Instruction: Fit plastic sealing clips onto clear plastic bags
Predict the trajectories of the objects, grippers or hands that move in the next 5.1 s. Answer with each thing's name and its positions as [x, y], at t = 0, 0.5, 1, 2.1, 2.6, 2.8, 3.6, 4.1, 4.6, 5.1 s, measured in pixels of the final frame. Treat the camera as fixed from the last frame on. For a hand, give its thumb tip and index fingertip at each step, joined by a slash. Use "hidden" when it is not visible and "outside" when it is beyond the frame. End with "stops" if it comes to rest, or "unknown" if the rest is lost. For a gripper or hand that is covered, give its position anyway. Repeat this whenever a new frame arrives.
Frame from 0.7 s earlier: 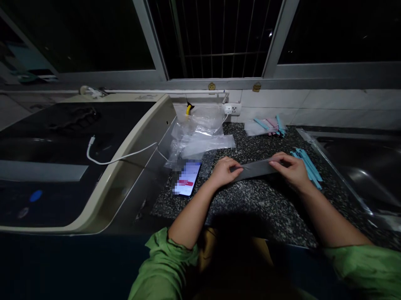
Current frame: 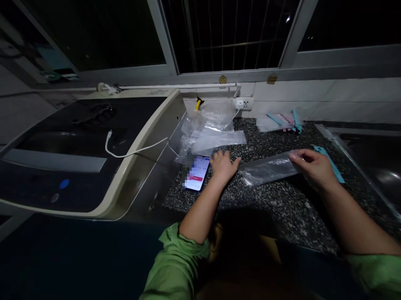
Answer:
clear plastic bag: [269, 169] [268, 170] [274, 172] [261, 162] [257, 165] [252, 161] [244, 157] [258, 175] [251, 183] [253, 188]
left hand: [241, 159]/[233, 157] [255, 166]/[252, 160] [262, 178]/[261, 178] [258, 161]/[257, 163] [256, 159]/[255, 159] [252, 156]/[251, 155] [241, 149]/[240, 149] [261, 164]/[258, 166] [251, 156]/[250, 159] [261, 163]/[257, 164]
right hand: [288, 156]/[291, 156] [284, 159]/[287, 159] [287, 158]/[289, 161] [270, 157]/[271, 158] [266, 162]/[266, 161] [259, 166]/[260, 168] [250, 180]/[255, 185] [269, 159]/[271, 161] [260, 166]/[264, 169] [265, 163]/[266, 165]

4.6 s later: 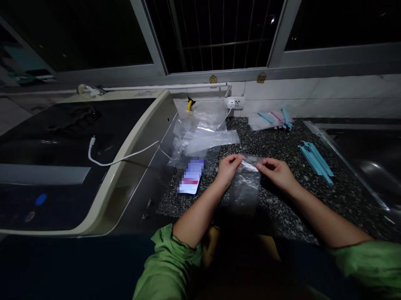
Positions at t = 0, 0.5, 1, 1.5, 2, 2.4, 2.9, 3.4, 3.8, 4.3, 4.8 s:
clear plastic bag: [246, 183] [249, 188] [245, 175] [245, 175] [244, 175] stops
light blue sealing clip: hidden hidden hidden hidden hidden hidden hidden [310, 153] [309, 153] [302, 150] [288, 149]
left hand: [245, 155]/[244, 159] [255, 163]/[252, 164] [248, 159]/[246, 161] [247, 159]/[245, 161] [248, 158]/[244, 162] [247, 158]/[243, 161] [247, 158]/[244, 161] [246, 159]/[243, 163] [246, 159]/[242, 163] stops
right hand: [255, 166]/[258, 168] [259, 162]/[260, 164] [251, 169]/[254, 171] [292, 150]/[292, 151] [319, 160]/[325, 162] [315, 162]/[324, 165] [319, 161]/[325, 164] [313, 158]/[319, 160] [312, 158]/[316, 160] [308, 157]/[310, 158] [292, 153]/[294, 155]

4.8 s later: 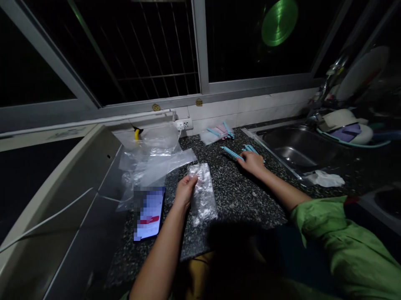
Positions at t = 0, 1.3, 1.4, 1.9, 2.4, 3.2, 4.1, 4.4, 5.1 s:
clear plastic bag: [202, 193] [204, 195] [204, 195] [200, 196] [200, 197] [201, 200] [199, 199] [189, 201] [196, 204]
light blue sealing clip: [234, 155] [205, 171] [204, 172] [208, 177] [204, 177] [203, 175] [203, 176] [202, 174] [199, 182]
left hand: [199, 176]/[197, 180] [204, 177]/[203, 178] [203, 177]/[202, 178] [202, 178]/[200, 179] [201, 176]/[199, 178] [205, 184]/[203, 180] [199, 178]/[198, 180] [179, 186]/[178, 188] [192, 187]/[192, 186]
right hand: [237, 157]/[240, 158] [211, 175]/[214, 175] [210, 177]/[214, 177] [213, 177]/[216, 181] [211, 179]/[214, 181] [213, 179]/[211, 178] [214, 179]/[210, 178] [212, 178]/[209, 178] [211, 183]/[207, 182]

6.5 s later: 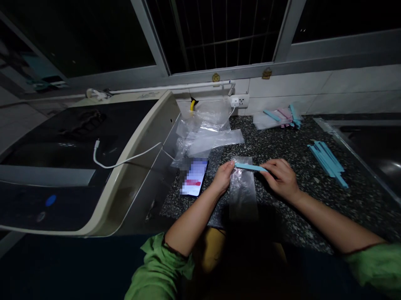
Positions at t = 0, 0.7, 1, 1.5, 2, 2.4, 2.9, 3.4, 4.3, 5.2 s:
clear plastic bag: [243, 188] [241, 188] [239, 187] [239, 186] [239, 186] [239, 185] [238, 185] stops
light blue sealing clip: [251, 167] [250, 167] [251, 165] [254, 163] [258, 164] [264, 164] [269, 164] [275, 163] [276, 161] [277, 158]
left hand: [236, 161]/[237, 167] [236, 159]/[237, 166] [235, 157]/[236, 165] [233, 157]/[235, 165] [233, 156]/[234, 166] [231, 156]/[234, 164] [231, 155]/[232, 164] [229, 155]/[231, 163] [228, 154]/[230, 162] [226, 153]/[228, 161]
right hand: [261, 170]/[258, 168] [261, 170]/[257, 166] [262, 169]/[257, 165] [267, 166]/[263, 163] [270, 164]/[267, 161] [274, 163]/[272, 159] [277, 162]/[276, 159] [281, 161]/[281, 157] [286, 159]/[284, 153] [290, 156]/[288, 151]

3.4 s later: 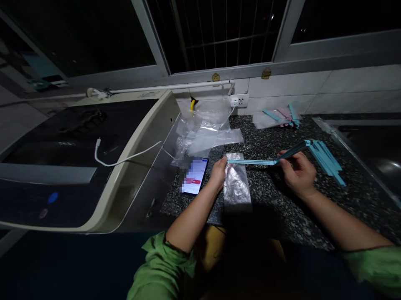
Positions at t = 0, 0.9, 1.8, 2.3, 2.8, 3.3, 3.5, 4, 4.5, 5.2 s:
light blue sealing clip: [274, 162] [275, 159] [276, 157] [277, 155] [277, 155] [278, 159] [279, 161] [280, 163] [284, 161] [283, 158]
left hand: [229, 154]/[231, 161] [227, 153]/[229, 161] [225, 152]/[227, 160] [225, 152]/[227, 160] [225, 152]/[228, 160] [226, 153]/[229, 161] [226, 153]/[229, 161] [226, 153]/[229, 160] [237, 162]/[234, 160] [243, 168]/[241, 164]
right hand: [279, 159]/[279, 156] [284, 158]/[283, 152] [288, 155]/[286, 149] [290, 154]/[288, 149] [290, 154]/[290, 150] [267, 163]/[269, 157] [267, 163]/[267, 160] [267, 164]/[267, 162] [272, 160]/[273, 158] [273, 157]/[274, 156]

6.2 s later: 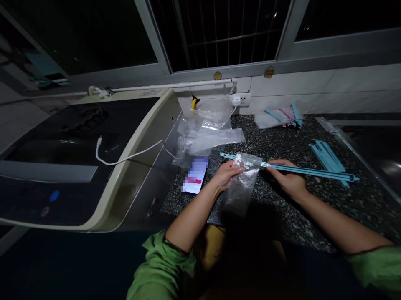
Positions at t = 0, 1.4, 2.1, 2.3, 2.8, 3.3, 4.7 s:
clear plastic bag: [242, 183] [238, 184] [226, 182] [228, 182] [230, 183] [232, 184] [232, 186]
light blue sealing clip: [276, 167] [266, 168] [248, 167] [250, 165] [255, 164] [251, 165] [237, 164]
left hand: [246, 169]/[244, 166] [239, 161]/[239, 165] [222, 161]/[220, 170] [226, 161]/[221, 173] [227, 160]/[226, 169] [230, 162]/[229, 169] [233, 165]/[232, 168]
right hand: [266, 166]/[267, 164] [261, 168]/[262, 167] [243, 167]/[243, 166] [246, 166]/[247, 164] [253, 166]/[253, 162] [254, 166]/[253, 165] [252, 172]/[247, 168]

